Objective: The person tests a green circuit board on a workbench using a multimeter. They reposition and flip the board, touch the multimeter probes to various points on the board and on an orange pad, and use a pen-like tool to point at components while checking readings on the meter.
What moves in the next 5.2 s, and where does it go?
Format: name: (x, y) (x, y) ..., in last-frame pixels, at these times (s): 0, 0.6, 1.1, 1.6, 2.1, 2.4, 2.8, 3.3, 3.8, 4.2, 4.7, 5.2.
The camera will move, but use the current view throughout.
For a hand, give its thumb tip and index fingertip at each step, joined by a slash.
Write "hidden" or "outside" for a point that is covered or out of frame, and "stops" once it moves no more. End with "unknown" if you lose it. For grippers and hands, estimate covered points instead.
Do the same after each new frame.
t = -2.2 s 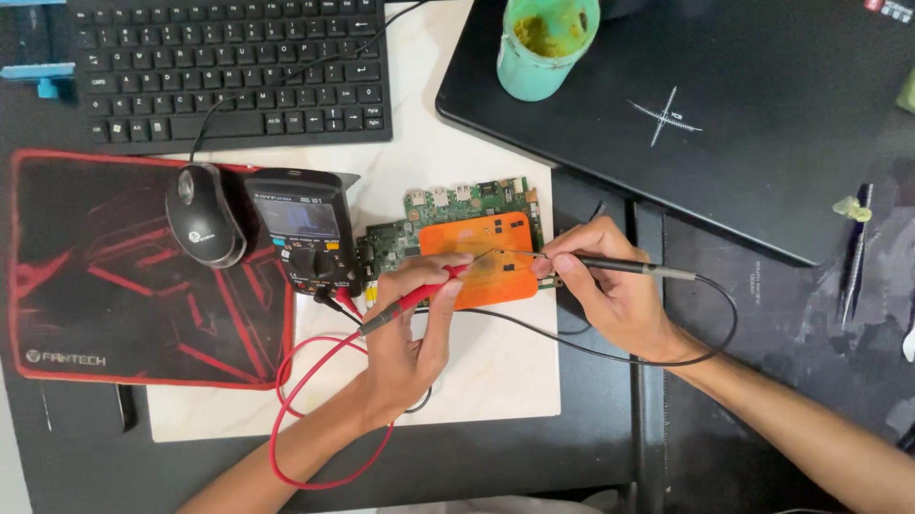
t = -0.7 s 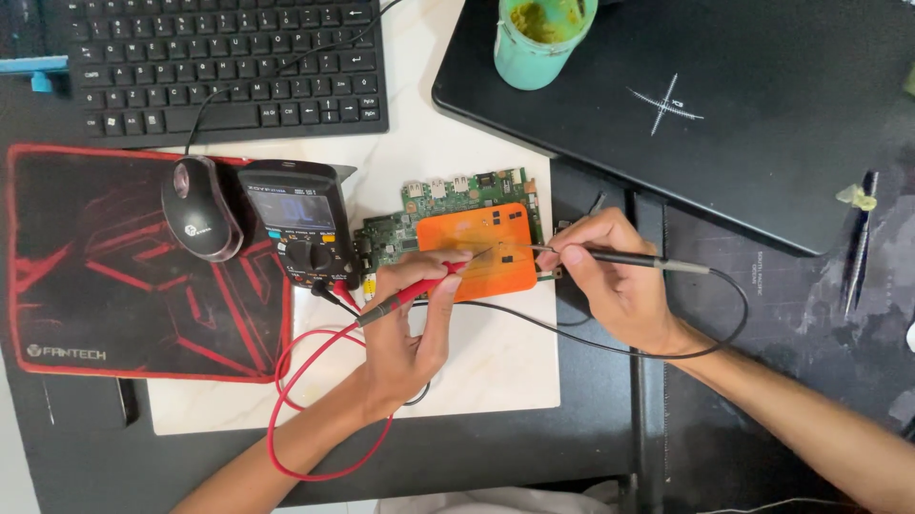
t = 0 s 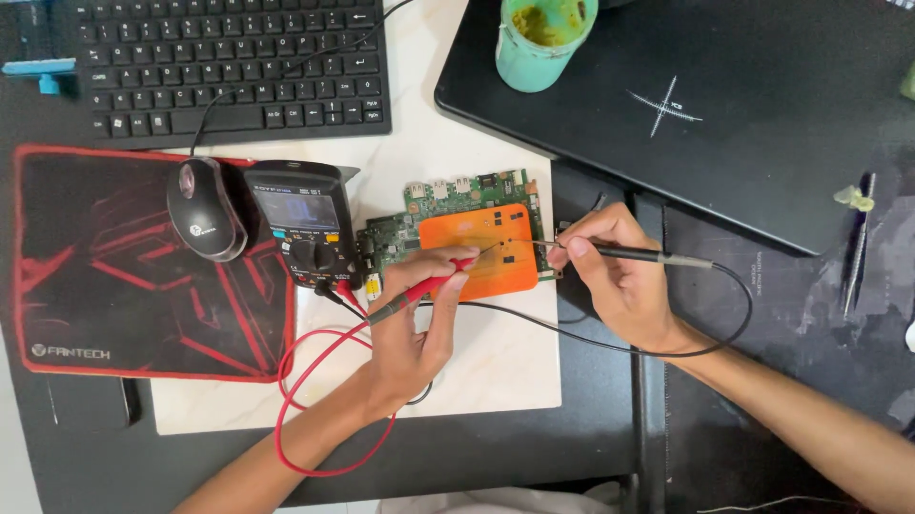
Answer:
black multimeter probe: (629, 253) (625, 255) (626, 253) (620, 252) (624, 253) (618, 253) (615, 254) (619, 255) (640, 247) (622, 233) (607, 240) (606, 242)
right hand: (576, 245)/(574, 244) (572, 245)/(570, 245) (573, 242)/(572, 239) (567, 245)/(561, 237) (570, 244)/(567, 240) (566, 247)/(561, 239) (563, 248)/(560, 241) (567, 248)/(564, 240) (579, 226)/(580, 203) (559, 232)/(550, 221) (545, 247)/(550, 234) (545, 245)/(548, 232)

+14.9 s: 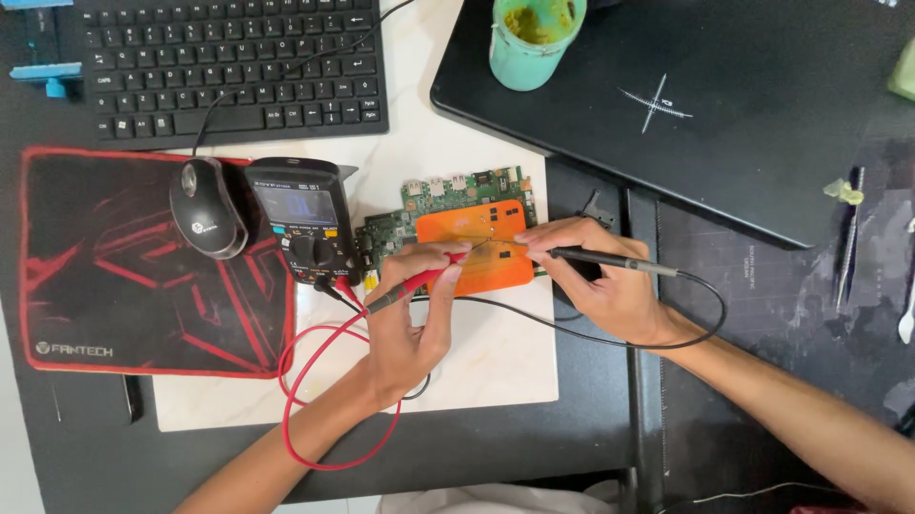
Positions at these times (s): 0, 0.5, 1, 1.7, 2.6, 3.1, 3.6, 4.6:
black multimeter probe: (592, 257) (595, 256) (595, 255) (592, 254) (590, 256) (591, 256) (588, 256) (603, 276)
right hand: (536, 256)/(537, 244) (539, 256)/(542, 243) (536, 255)/(539, 243) (536, 254)/(537, 243) (535, 255)/(535, 245) (535, 257)/(534, 246) (534, 256)/(533, 246) (548, 273)/(546, 259)

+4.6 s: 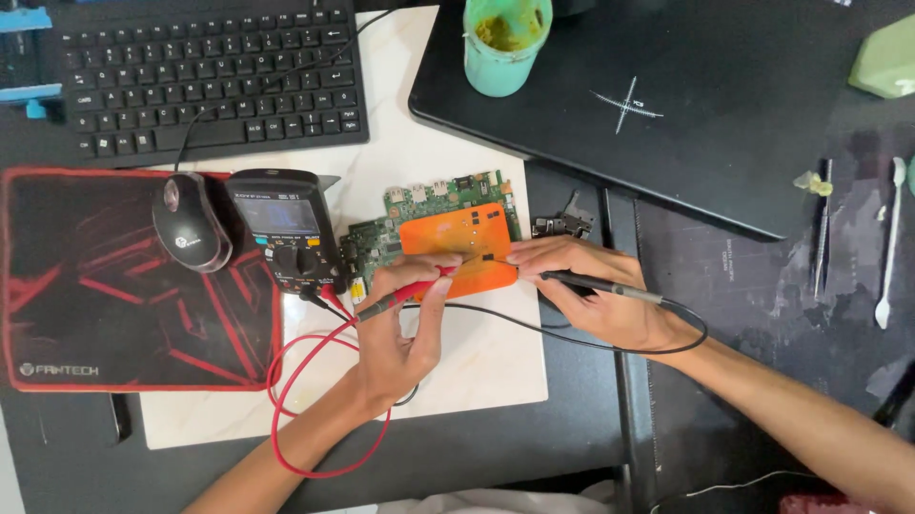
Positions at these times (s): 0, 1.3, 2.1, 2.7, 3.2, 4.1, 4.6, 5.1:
red multimeter probe: (406, 293) (418, 309) (428, 332) (405, 313) (409, 309) (408, 305) (402, 301) (401, 301)
black multimeter probe: (585, 281) (527, 325) stops
metal tweezers: (822, 230) (822, 230) (680, 239) (586, 245) (565, 258) (562, 255) stops
left hand: (445, 284)/(433, 275) (454, 289)/(446, 279) (454, 301)/(457, 295) (450, 289)/(447, 278) (452, 288)/(446, 276) (447, 287)/(441, 274) stops
right hand: (532, 280)/(530, 267) (544, 294)/(523, 276) (843, 257)/(869, 220) (546, 262)/(561, 237) (536, 272)/(547, 249) (535, 266)/(544, 245) (529, 270)/(538, 251) (529, 265)/(543, 243)

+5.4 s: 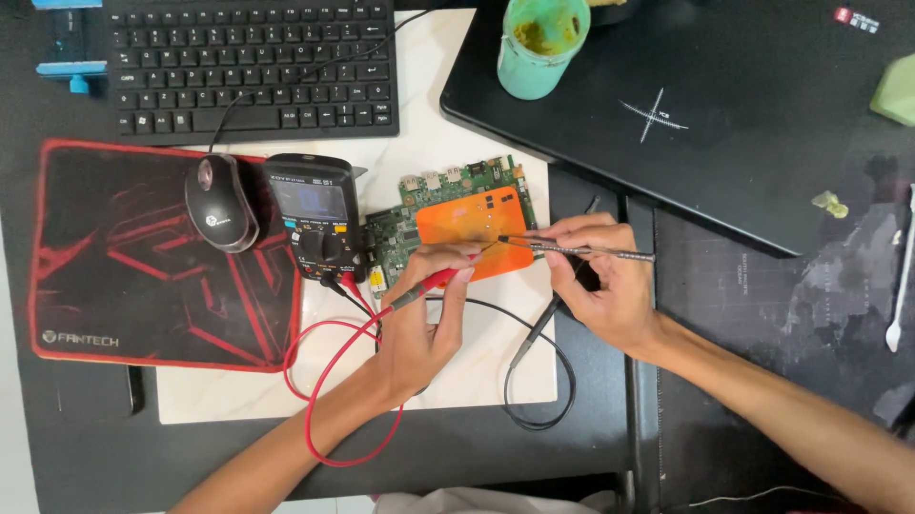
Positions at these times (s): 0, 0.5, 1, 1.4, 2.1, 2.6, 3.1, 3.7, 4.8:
red multimeter probe: (425, 286) (426, 283) (425, 282) (404, 283) (395, 276) (396, 278) (399, 279) (403, 279) (387, 291)
black multimeter probe: (542, 320) (542, 320) (542, 320) (542, 320) (542, 320) (542, 320) (542, 320) (542, 320) (658, 269)
metal tweezers: (580, 248) (577, 248) (581, 220) (563, 192) (548, 189) (545, 197) (541, 199) (615, 121) (639, 129)
small black chip: (503, 238) (505, 236) (502, 235) (495, 238) (477, 238) stops
left hand: (464, 273)/(463, 261) (465, 272)/(462, 261) (464, 270)/(460, 261) (450, 271)/(438, 260) (442, 267)/(428, 257) (441, 269)/(428, 258) (443, 268)/(433, 260) (446, 270)/(437, 259) (441, 273)/(426, 264)
right hand: (550, 260)/(566, 238) (550, 259)/(565, 237) (557, 237)/(577, 213) (550, 205)/(555, 192) (524, 206)/(539, 188) (537, 199)/(537, 203) (530, 205)/(536, 203) (612, 134)/(600, 130) (586, 263)/(586, 249)

